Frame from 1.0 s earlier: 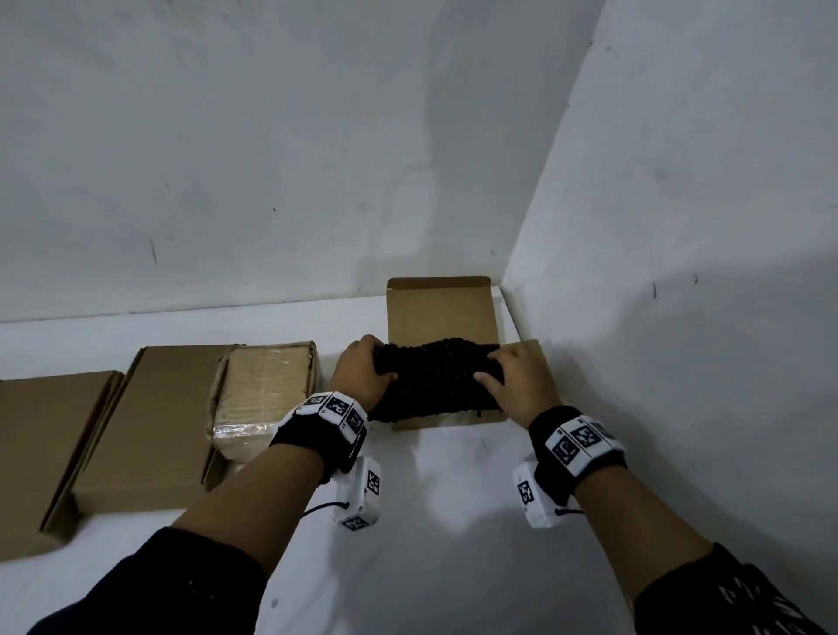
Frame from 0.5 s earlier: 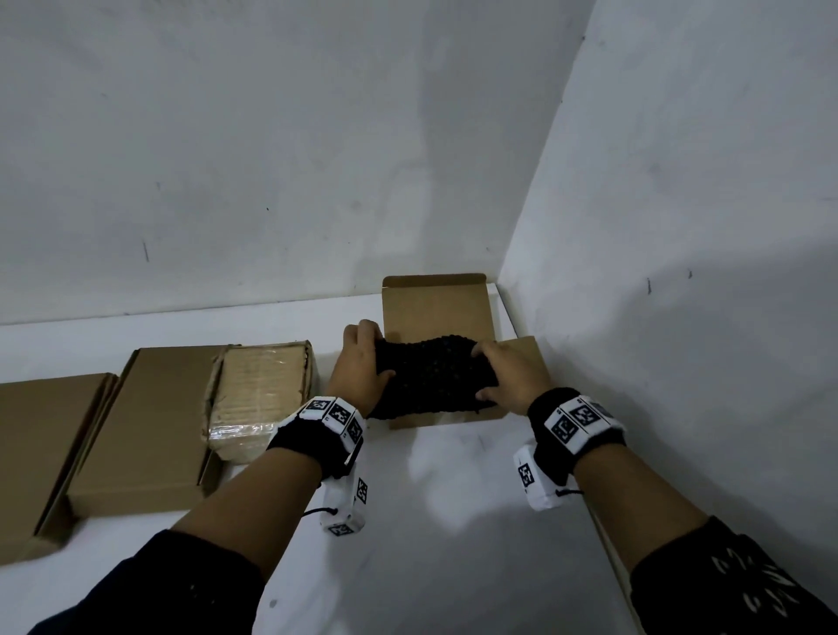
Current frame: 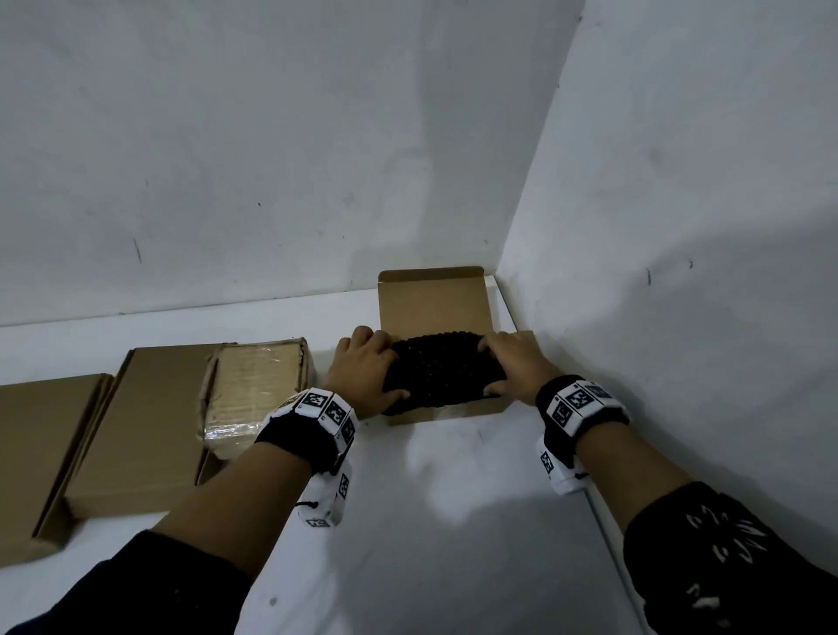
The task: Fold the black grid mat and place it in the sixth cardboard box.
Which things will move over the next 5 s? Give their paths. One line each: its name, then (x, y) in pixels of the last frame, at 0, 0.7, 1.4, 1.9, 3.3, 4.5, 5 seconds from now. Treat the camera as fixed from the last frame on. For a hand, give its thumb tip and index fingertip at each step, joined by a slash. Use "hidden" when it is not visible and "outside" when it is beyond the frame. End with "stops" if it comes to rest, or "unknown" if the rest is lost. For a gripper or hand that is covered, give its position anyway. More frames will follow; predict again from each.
left hand: (411, 388)/(399, 352) (398, 391)/(392, 379) (401, 391)/(405, 344) (406, 392)/(403, 355) (385, 338)/(375, 334) (420, 357)/(401, 345) (423, 385)/(410, 358)
right hand: (482, 391)/(480, 349) (477, 386)/(478, 351) (444, 387)/(453, 337) (460, 396)/(466, 344) (455, 359)/(480, 354) (479, 394)/(478, 386) (519, 366)/(513, 351)

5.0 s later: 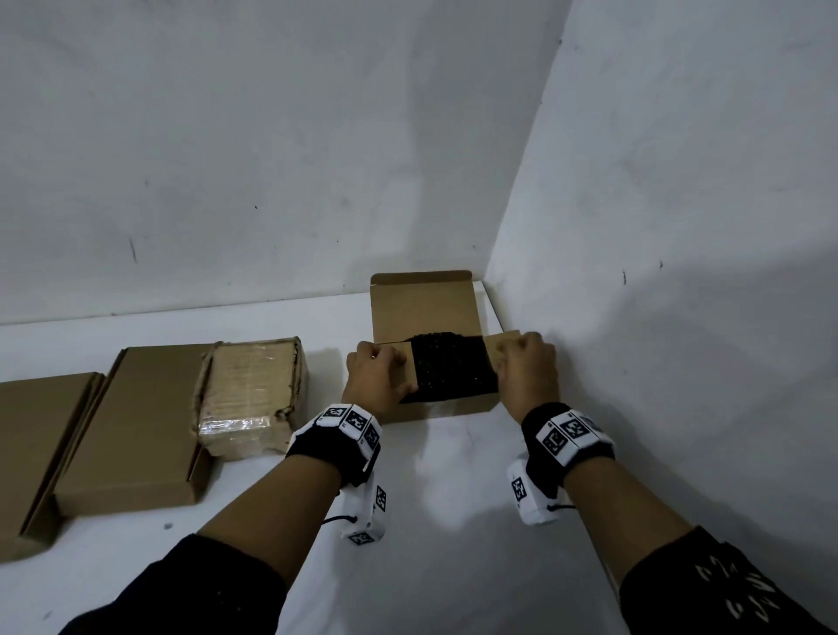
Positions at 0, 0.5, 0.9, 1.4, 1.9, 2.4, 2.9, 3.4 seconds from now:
small cardboard box with hinged lid: (433, 363) (423, 364) (424, 365) (432, 370) (430, 379) stops
left hand: (413, 384)/(401, 358) (403, 388)/(390, 362) (401, 391)/(389, 363) (409, 391)/(358, 342) (398, 389)/(381, 363) (394, 399)/(379, 369) (396, 399)/(377, 374) (393, 400)/(371, 366)
right hand: (505, 365)/(500, 351) (465, 362)/(466, 367) (455, 378)/(470, 298) (463, 326)/(467, 329) (467, 380)/(471, 352) (464, 393)/(470, 363) (461, 390)/(469, 353) (465, 390)/(474, 344)

